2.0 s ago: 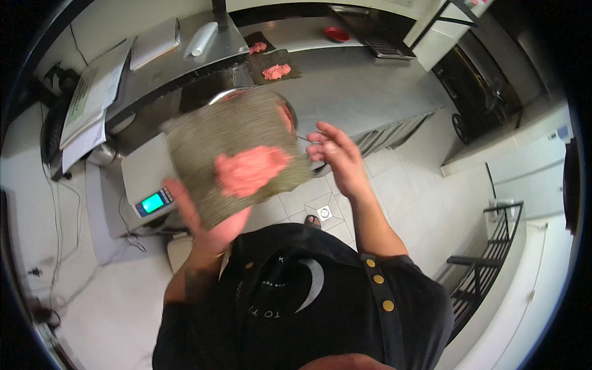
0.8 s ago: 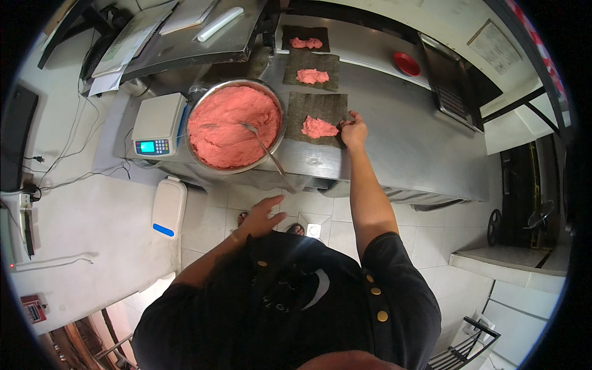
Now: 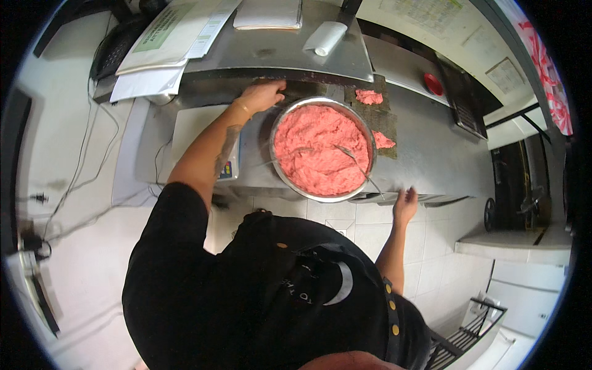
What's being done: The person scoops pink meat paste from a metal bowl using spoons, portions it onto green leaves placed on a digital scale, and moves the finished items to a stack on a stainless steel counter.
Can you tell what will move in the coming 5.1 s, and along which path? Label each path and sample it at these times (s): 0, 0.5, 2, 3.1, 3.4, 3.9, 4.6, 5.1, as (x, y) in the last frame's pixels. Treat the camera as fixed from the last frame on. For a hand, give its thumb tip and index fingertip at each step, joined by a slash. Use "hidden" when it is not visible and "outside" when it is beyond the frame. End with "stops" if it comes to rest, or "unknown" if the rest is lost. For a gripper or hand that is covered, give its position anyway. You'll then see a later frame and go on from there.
slim metal spoon: (289, 154) (289, 154) (280, 152) (258, 141) (260, 140) (271, 143) stops
large metal spoon: (357, 166) (357, 166) (372, 132) (331, 122) (332, 128) (339, 118) (325, 128) (323, 141)
left hand: (280, 97)/(280, 87) (279, 95)/(284, 90) (264, 165)/(262, 163) (262, 160)/(267, 161) (262, 159)/(268, 160) (252, 155)/(250, 149) (253, 144)/(253, 142) (252, 147)/(256, 142)
right hand: (401, 189)/(410, 187) (348, 280)/(353, 282) (393, 151)/(386, 139) (338, 127)/(331, 121) (336, 131)/(330, 126) (346, 125)/(337, 118) (331, 130)/(325, 124) (332, 144)/(326, 138)

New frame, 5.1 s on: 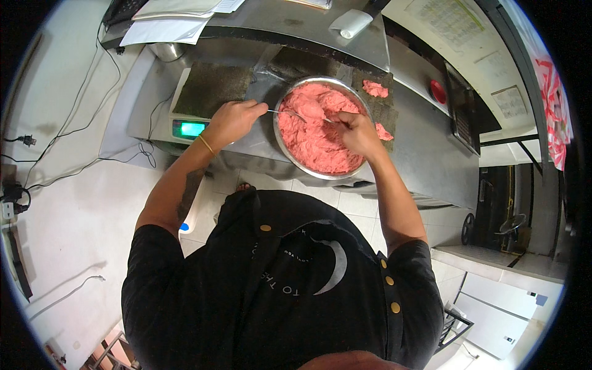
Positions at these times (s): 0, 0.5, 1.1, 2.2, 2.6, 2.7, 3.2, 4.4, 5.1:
slim metal spoon: (280, 112) (295, 87) (176, 87) (192, 99) (187, 99) (188, 98) (188, 99) (167, 76) (189, 100)
large metal spoon: (329, 120) (362, 124) (250, 88) (243, 86) (231, 101) (230, 101) (246, 106) (312, 122) (252, 88)
left hand: (258, 114)/(262, 109) (266, 95)/(268, 88) (160, 103)/(163, 93) (172, 109)/(182, 101) (163, 110)/(173, 100) (163, 110)/(174, 101) (164, 111)/(174, 102) (150, 88)/(153, 83) (175, 108)/(182, 99)
right hand: (337, 125)/(331, 119) (372, 133)/(366, 126) (266, 92)/(259, 86) (259, 102)/(251, 92) (258, 117)/(241, 103) (258, 116)/(241, 103) (270, 127)/(255, 110) (316, 150)/(318, 140) (271, 99)/(268, 91)

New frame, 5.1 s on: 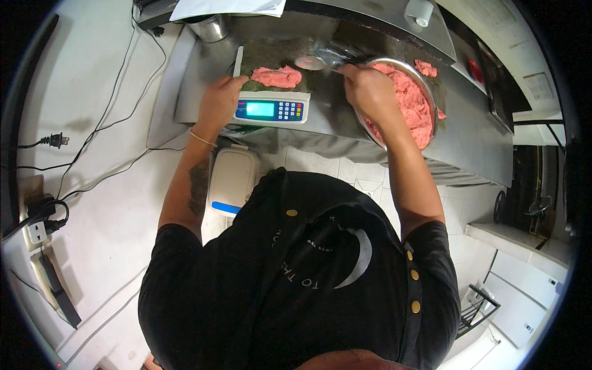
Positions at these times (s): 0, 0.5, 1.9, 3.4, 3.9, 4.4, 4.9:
slim metal spoon: (253, 79) (262, 77) (254, 52) (255, 63) (262, 61) (261, 76) (261, 79)
large metal spoon: (327, 67) (303, 67) (305, 63) (304, 65) (304, 66) (301, 74) (303, 75)
left hand: (238, 88)/(246, 78) (241, 92)/(250, 82) (229, 71)/(235, 60) (236, 81)/(240, 69) (245, 78)/(250, 69) (246, 89)/(251, 83) (243, 93)/(249, 86)
right hand: (349, 78)/(344, 70) (322, 74)/(316, 69) (324, 71)/(321, 65) (324, 73)/(320, 66) (321, 75)/(316, 69) (318, 81)/(312, 75) (320, 82)/(314, 76)

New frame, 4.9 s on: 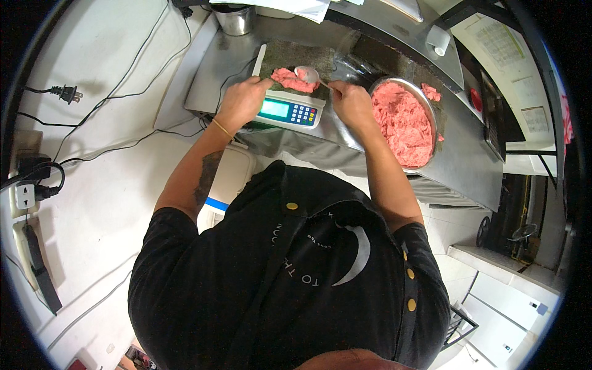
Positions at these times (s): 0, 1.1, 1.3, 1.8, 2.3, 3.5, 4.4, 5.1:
green leaf sheet with pink paste: (296, 71) (296, 71) (296, 71) (296, 71) (296, 71) (296, 71) (261, 81) (396, 146)
slim metal spoon: (280, 79) (251, 72) (242, 68) (292, 51) (394, 122) (374, 124) stops
large metal spoon: (320, 81) (360, 82) (364, 83) (395, 102) (443, 158) (442, 147) stops
left hand: (260, 90)/(267, 84) (231, 86)/(237, 76) (225, 80)/(229, 70) (271, 65)/(276, 54) (370, 126)/(383, 120) (337, 129)/(344, 112) (223, 101)/(254, 97) (344, 137)/(385, 127)
right hand: (336, 91)/(330, 85) (364, 93)/(360, 86) (369, 94)/(365, 86) (389, 113)/(386, 105) (410, 158)/(409, 151) (413, 143)/(419, 133) (244, 114)/(245, 106) (413, 217)/(427, 201)

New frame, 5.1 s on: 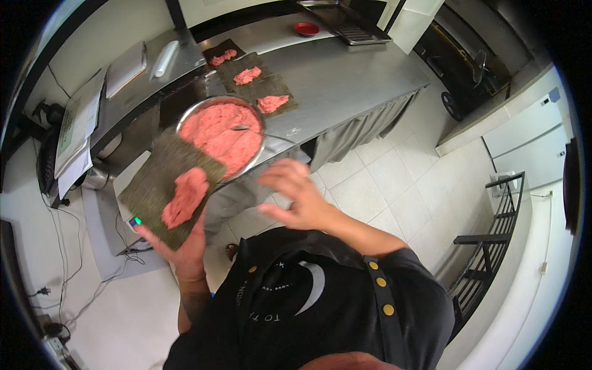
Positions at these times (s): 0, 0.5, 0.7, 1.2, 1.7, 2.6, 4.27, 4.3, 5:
green leaf sheet with pink paste: (173, 188) (308, 43) (290, 47) (282, 55) (272, 57) stops
left hand: (136, 223)/(159, 184) (275, 32)/(290, 37) (274, 39)/(287, 43) (269, 48)/(275, 56) (262, 33)/(245, 35) (159, 134)/(159, 128) (174, 115)/(176, 110) (172, 115)/(173, 110) (140, 209)/(138, 205)
right hand: (263, 211)/(264, 184) (391, 181)/(396, 176) (392, 201)/(397, 200) (393, 231)/(395, 238) (393, 222)/(395, 229) (371, 236)/(374, 239) (313, 293)/(318, 297) (312, 290)/(317, 294) (337, 198)/(345, 197)

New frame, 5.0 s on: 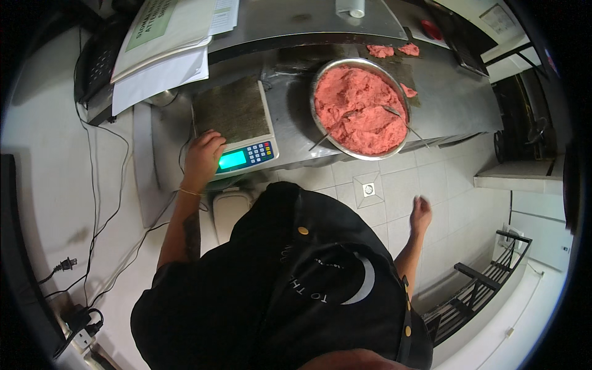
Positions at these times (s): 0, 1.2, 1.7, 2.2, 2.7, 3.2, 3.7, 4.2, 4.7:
slim metal spoon: (330, 134) (305, 118) (297, 112) (318, 121) (315, 116) (314, 113) (324, 109) (315, 95) (188, 117)
large metal spoon: (405, 123) (368, 70) (358, 84) (372, 85) (367, 97) (361, 106) (370, 105) (395, 101) (280, 89)
left hand: (223, 148)/(221, 143) (309, 145)/(309, 145) (305, 137)/(307, 136) (295, 133)/(292, 132) (289, 126)/(287, 121) (288, 122)/(287, 116) (295, 115)/(293, 109) (287, 112)/(285, 106) (177, 142)/(174, 134)
right hand: (415, 195)/(419, 195) (380, 73)/(373, 67) (372, 86)/(365, 81) (380, 91)/(374, 85) (373, 101)/(364, 96) (368, 108)/(356, 101) (384, 109)/(375, 102) (404, 106)/(398, 101) (307, 90)/(292, 84)

